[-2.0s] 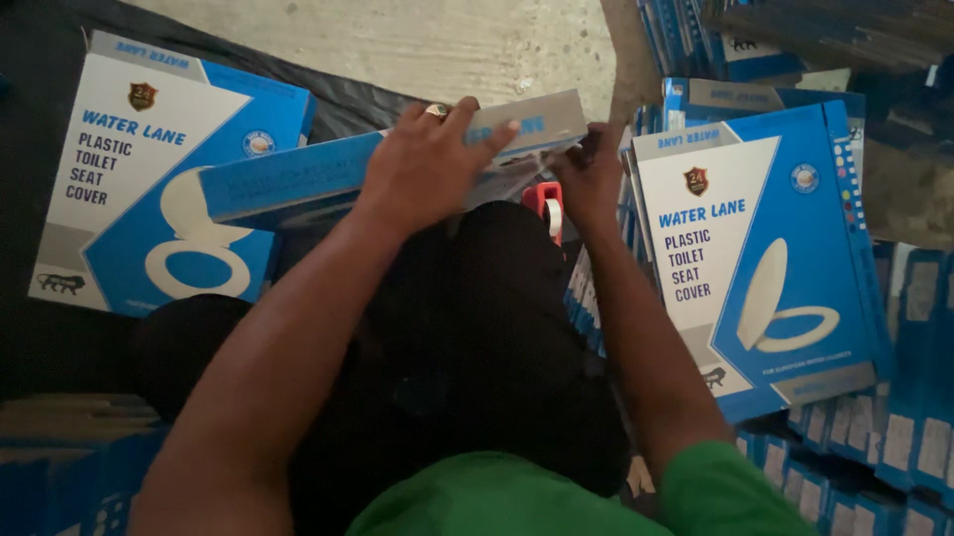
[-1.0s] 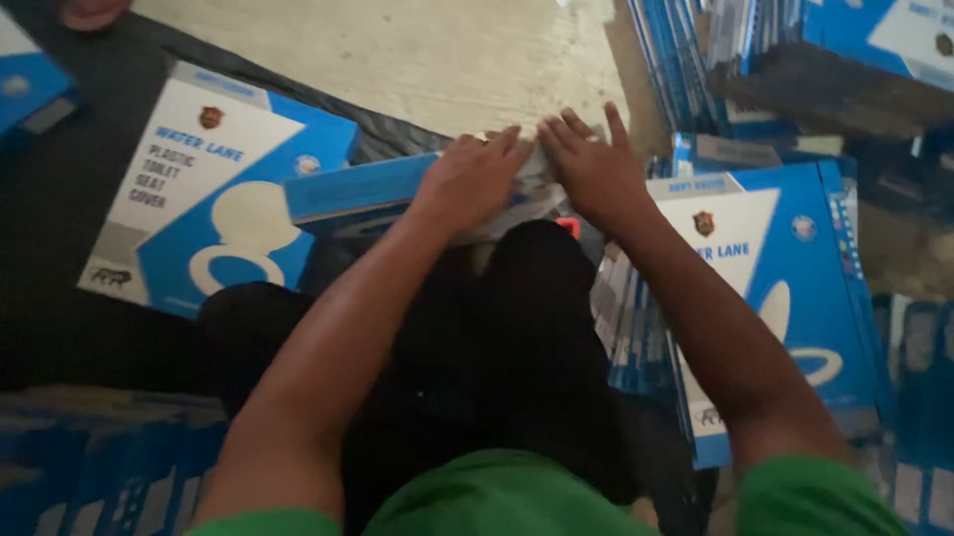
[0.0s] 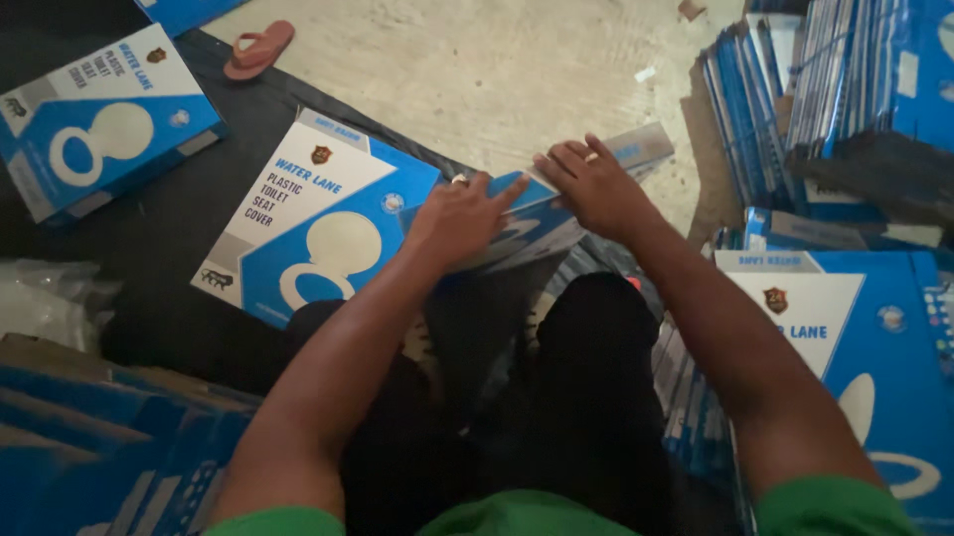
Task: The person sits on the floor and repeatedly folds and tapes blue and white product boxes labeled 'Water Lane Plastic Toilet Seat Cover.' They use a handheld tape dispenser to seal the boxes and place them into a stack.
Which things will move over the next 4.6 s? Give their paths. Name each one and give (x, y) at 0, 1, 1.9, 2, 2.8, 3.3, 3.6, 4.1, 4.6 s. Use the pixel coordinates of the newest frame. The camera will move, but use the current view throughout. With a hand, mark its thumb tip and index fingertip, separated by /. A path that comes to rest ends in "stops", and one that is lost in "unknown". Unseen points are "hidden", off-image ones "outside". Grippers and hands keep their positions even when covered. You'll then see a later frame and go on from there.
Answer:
blue and white toilet seat cover box: (534, 211) (536, 210) (532, 218) (532, 216) (519, 220) (513, 211) (542, 190) (530, 194) (529, 198)
left hand: (509, 225)/(525, 180) (496, 224)/(507, 184) (492, 229)/(509, 183) (492, 229)/(508, 183) (474, 224)/(492, 188) (475, 218)/(494, 178) (491, 214)/(506, 172) (497, 215)/(517, 177) (498, 219)/(518, 183)
right hand: (559, 207)/(542, 162) (632, 349)/(642, 347) (625, 336)/(632, 335) (633, 324)/(634, 329) (621, 357)/(626, 364) (612, 364)/(614, 371) (684, 285)/(682, 288) (564, 191)/(560, 201) (557, 193)/(554, 200)

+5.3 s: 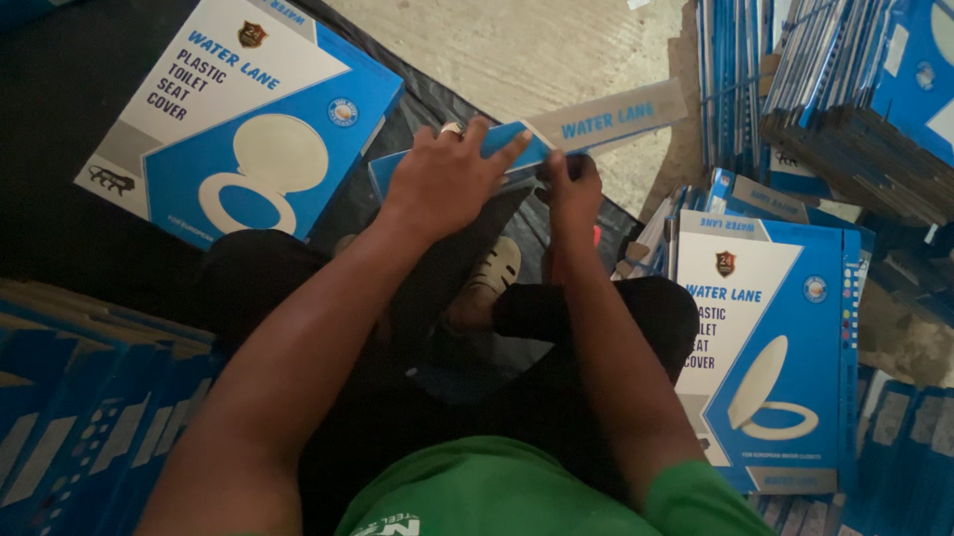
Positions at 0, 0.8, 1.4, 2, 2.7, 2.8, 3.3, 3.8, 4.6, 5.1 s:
blue and white toilet seat cover box: (529, 152) (530, 158) (527, 160) (516, 156) (541, 132) (541, 129) (516, 145) (503, 142) (497, 153) (491, 152)
left hand: (494, 172)/(524, 131) (493, 172)/(524, 131) (489, 171)/(521, 134) (445, 181)/(463, 127) (445, 163)/(455, 122) (434, 163)/(446, 123) (421, 169)/(424, 139) (415, 174)/(423, 139) (410, 175)/(429, 137) (407, 177)/(423, 142)
right hand: (556, 147)/(556, 158) (539, 181)/(587, 103) (558, 120)/(571, 102) (539, 159)/(531, 97) (631, 164)/(661, 119) (708, 212)/(714, 199) (578, 304)/(586, 304) (578, 297)/(583, 301) (583, 306)/(577, 312) (581, 320)/(581, 323)

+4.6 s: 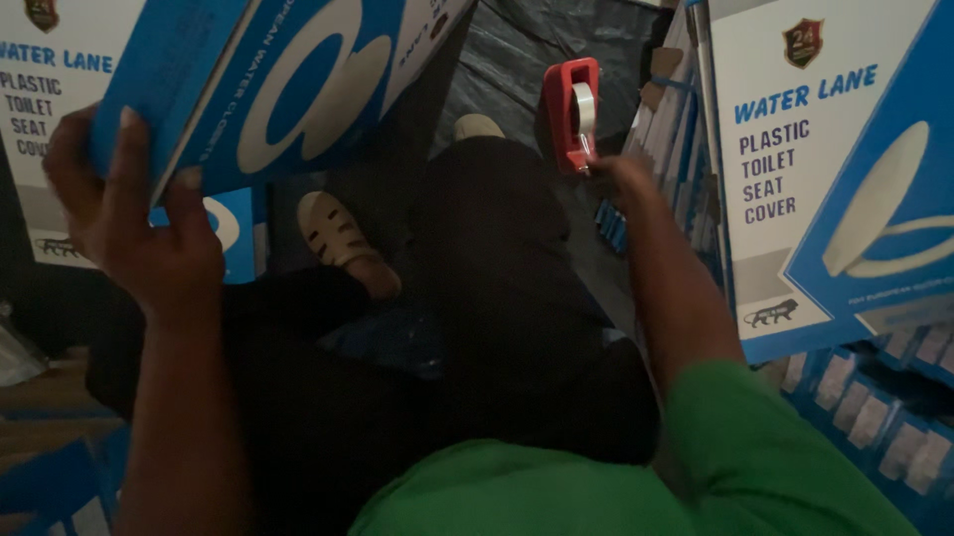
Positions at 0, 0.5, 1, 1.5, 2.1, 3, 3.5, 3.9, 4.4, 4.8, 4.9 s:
blue and white toilet seat cover box: (291, 67) (311, 60) (340, 57) (64, 133) (182, 123) (218, 87) (267, 55) (235, 84) (229, 104) (234, 99) (249, 95)
left hand: (182, 170)/(139, 117) (189, 170)/(150, 124) (186, 174)/(146, 124) (194, 159)/(124, 104) (226, 199)/(158, 147) (217, 197)/(178, 135) (231, 202)/(191, 135) (232, 200)/(182, 142) (240, 210)/(183, 165) (246, 203)/(185, 162) (247, 196)/(190, 160)
right hand: (596, 163)/(593, 171) (599, 180)/(601, 183) (601, 178)/(596, 182) (631, 146)/(623, 151) (277, 133)/(287, 146) (277, 114)/(294, 114) (373, 108)/(398, 89) (310, 153)/(294, 74) (286, 139)/(256, 30) (281, 105)/(251, 33) (270, 54)/(251, 19)

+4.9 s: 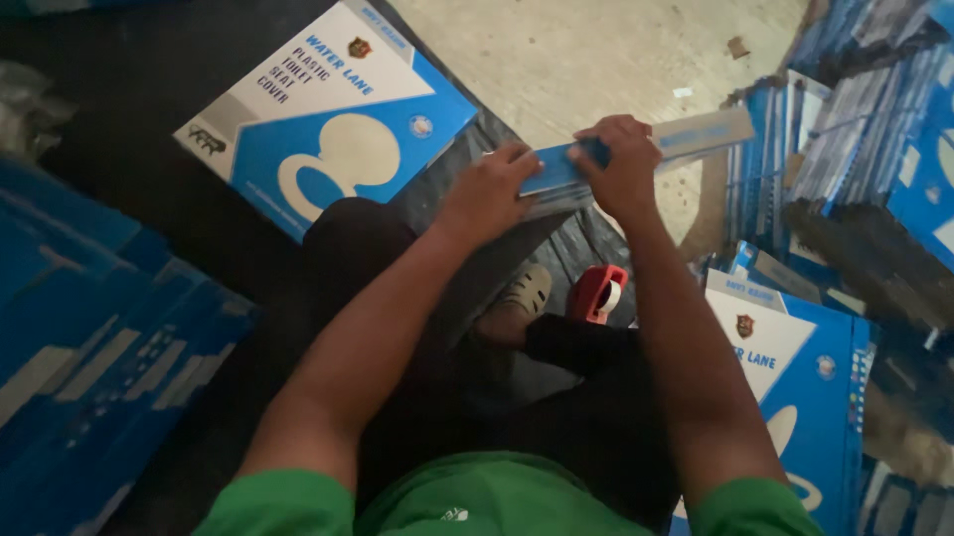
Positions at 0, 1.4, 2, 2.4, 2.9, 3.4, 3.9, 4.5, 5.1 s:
blue and white toilet seat cover box: (602, 164) (298, 119) (298, 107) stops
blue and white toilet seat cover box: (783, 409) (783, 409) (783, 409) (812, 477) (820, 484) (880, 425) (611, 202) (584, 218) (579, 229)
left hand: (532, 198)/(534, 168) (314, 264)/(297, 241) (318, 234)/(299, 221) (341, 175)/(329, 161) (384, 184)/(379, 176) (685, 377)/(753, 364) (510, 141)/(509, 132) (483, 128)/(491, 126) (472, 119)/(462, 111)
right hand: (573, 156)/(580, 141) (617, 347)/(630, 342) (682, 528)/outside outside outside (828, 479)/(822, 437) (751, 310)/(873, 279) (607, 258)/(644, 193) (593, 261)/(621, 203)

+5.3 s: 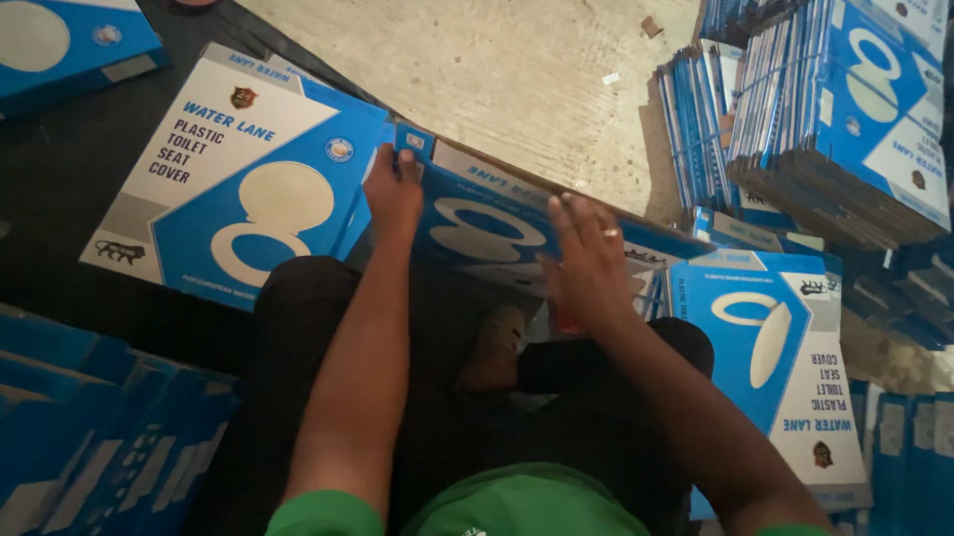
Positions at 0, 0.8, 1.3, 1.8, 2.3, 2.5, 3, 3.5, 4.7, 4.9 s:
blue and white toilet seat cover box: (529, 226) (550, 230) (562, 233) (568, 230) (553, 232) (542, 232) (525, 233) stops
left hand: (407, 153)/(401, 148) (463, 206)/(417, 138) (474, 218)/(423, 142) (466, 216)/(457, 167) (460, 209)/(455, 173) (457, 208)/(451, 178) (444, 210)/(444, 171) (459, 195)/(423, 134) (442, 168)/(428, 163) (439, 168)/(427, 176)
right hand: (541, 260)/(558, 201) (546, 198)/(555, 199) (521, 197)/(528, 183) (501, 203)/(509, 190) (507, 209)/(507, 180) (655, 234)/(730, 200) (646, 263)/(680, 221) (634, 266)/(692, 240) (662, 243)/(665, 230) (671, 242)/(661, 234)

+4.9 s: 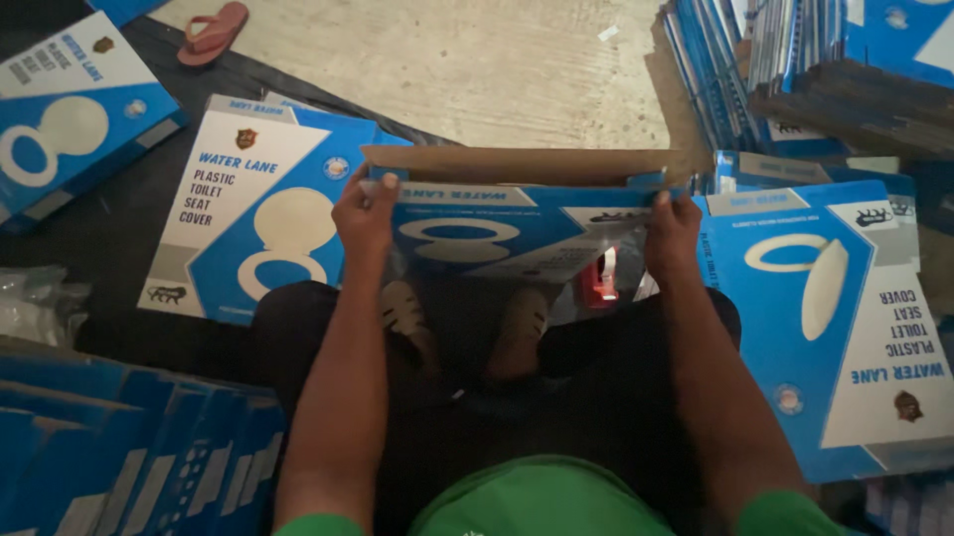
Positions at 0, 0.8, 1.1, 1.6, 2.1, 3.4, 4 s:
blue and white toilet seat cover box: (519, 216) (509, 215) (502, 210) (502, 207) (514, 212) (508, 211) (516, 204)
left hand: (390, 175)/(386, 184) (406, 201)/(380, 170) (392, 194)/(362, 151) (380, 169)/(360, 165) (385, 169)/(352, 156) (467, 209)/(460, 174) (455, 202)/(454, 171)
right hand: (660, 193)/(650, 186) (632, 202)/(660, 175) (625, 201)/(646, 169) (635, 186)/(675, 164) (629, 178)/(641, 163) (529, 212)/(527, 182) (614, 193)/(603, 180)

